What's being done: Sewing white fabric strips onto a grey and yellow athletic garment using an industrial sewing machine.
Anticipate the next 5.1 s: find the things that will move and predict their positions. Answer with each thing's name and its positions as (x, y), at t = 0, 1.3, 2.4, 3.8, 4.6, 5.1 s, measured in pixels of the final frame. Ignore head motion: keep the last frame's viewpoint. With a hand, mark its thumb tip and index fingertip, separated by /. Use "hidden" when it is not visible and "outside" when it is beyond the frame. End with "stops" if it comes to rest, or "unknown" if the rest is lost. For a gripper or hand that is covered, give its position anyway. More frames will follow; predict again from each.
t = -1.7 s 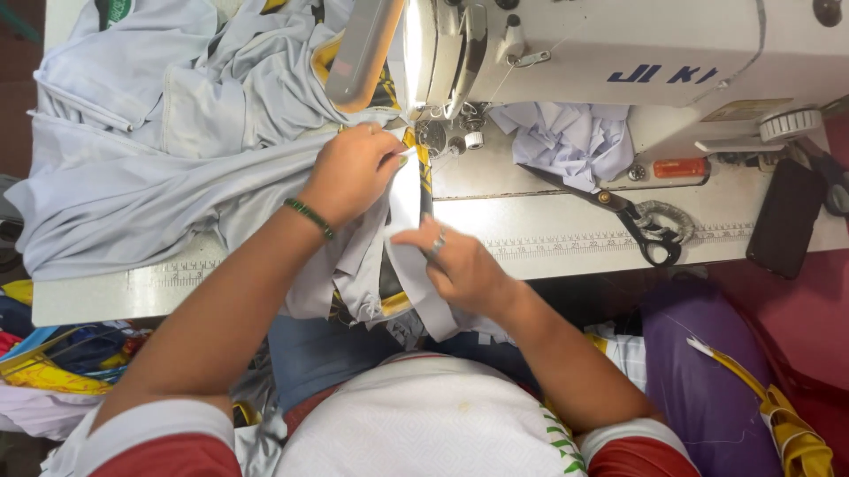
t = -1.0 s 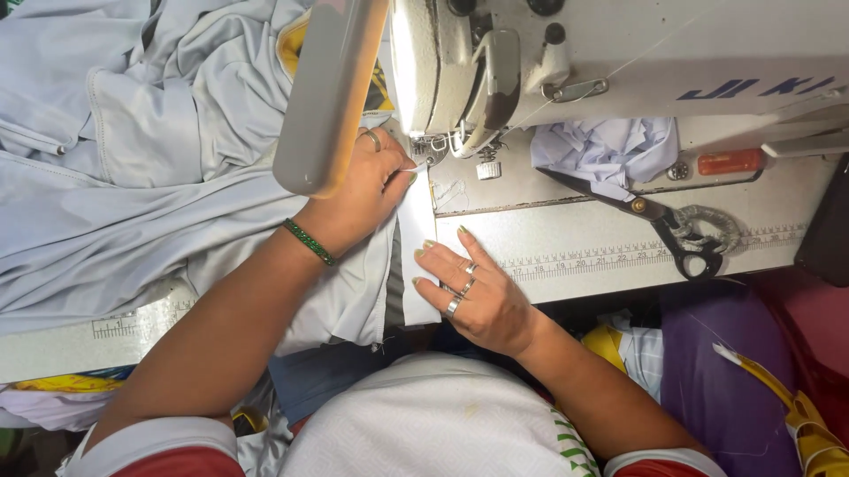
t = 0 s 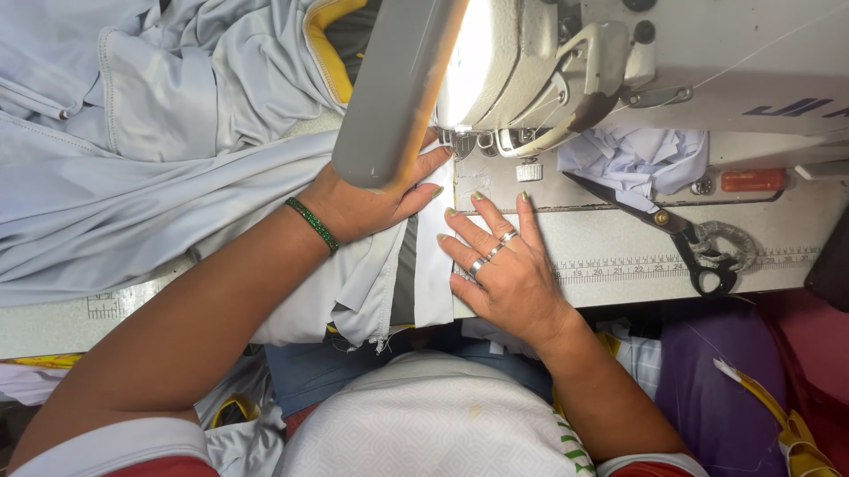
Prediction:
grey and yellow athletic garment: (232, 205) (233, 161) (248, 148) (225, 179) (247, 150) (241, 164)
white fabric strip: (434, 238) (436, 227) (435, 219) (486, 190) (516, 186) (417, 253)
left hand: (427, 188)/(446, 149) (401, 126)/(400, 136) (411, 153)/(416, 124) (426, 271)/(435, 268) (444, 255)/(448, 217) (419, 230)/(425, 224)
right hand: (444, 272)/(439, 242) (452, 250)/(438, 225) (454, 221)/(442, 187) (434, 268)/(433, 271) (530, 227)/(548, 216) (460, 255)/(445, 243)

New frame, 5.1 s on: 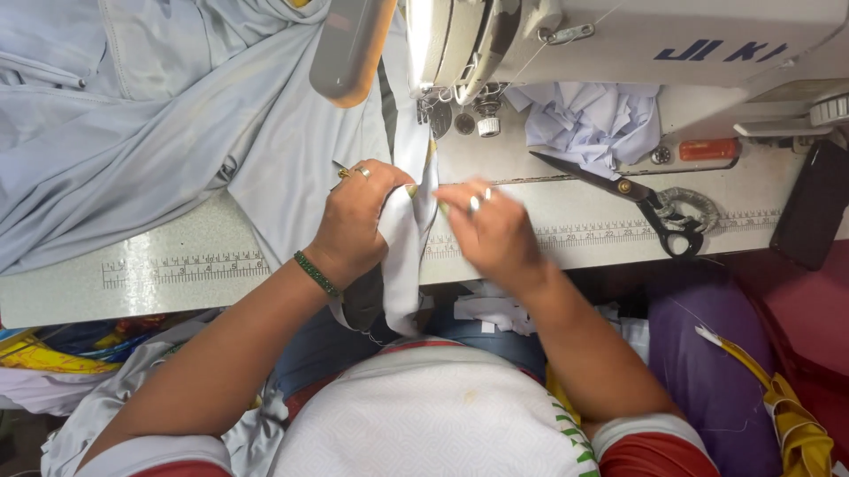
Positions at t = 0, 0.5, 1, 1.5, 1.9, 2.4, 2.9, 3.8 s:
white fabric strip: (403, 212) (415, 184) (408, 189) (392, 189) (392, 196) (386, 191) (413, 198) (419, 186)
left hand: (404, 193)/(410, 188) (413, 204)/(417, 186) (417, 191)/(422, 160) (404, 163)/(411, 132) (411, 168)/(420, 137) (398, 170)/(407, 149) (404, 184)/(412, 182) (404, 217)/(413, 202)
right hand: (441, 211)/(427, 201) (424, 223)/(430, 207) (425, 226)/(428, 193) (420, 197)/(424, 166) (422, 181)/(419, 148) (425, 172)/(418, 175) (442, 201)/(430, 199) (446, 209)/(430, 184)

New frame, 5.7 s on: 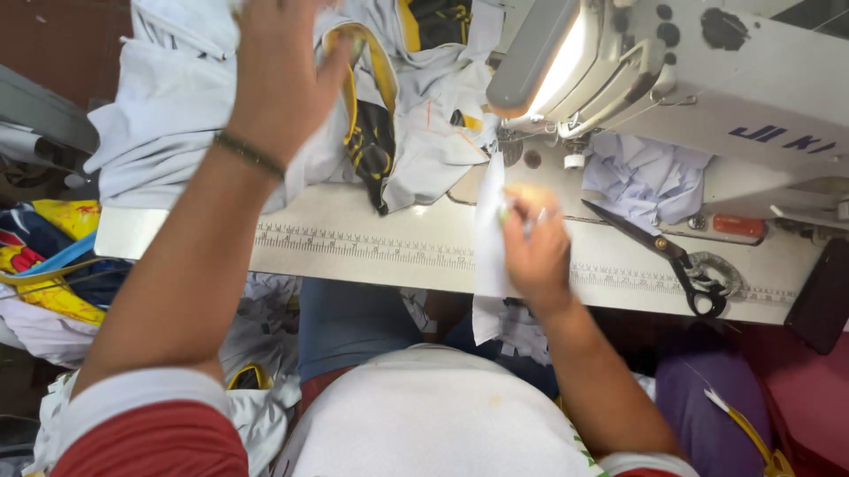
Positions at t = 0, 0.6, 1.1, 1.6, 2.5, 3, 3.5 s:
grey and yellow athletic garment: (318, 139) (287, 90) (314, 175) (331, 176) (303, 179) (294, 190) (298, 218)
white fabric strip: (491, 232) (517, 195) (529, 216) (535, 203) (522, 192) (508, 199) (483, 221)
left hand: (347, 41)/(335, 5) (334, 153)/(338, 154) (454, 290)/(456, 292) (480, 204)/(482, 198) (485, 154)/(483, 155) (476, 149)/(475, 138) (454, 318)/(431, 326)
right hand: (510, 212)/(509, 193) (439, 164)/(442, 174) (526, 256)/(518, 247) (556, 282)/(559, 274) (536, 216)/(550, 207) (517, 254)/(529, 254) (480, 289)/(474, 266)

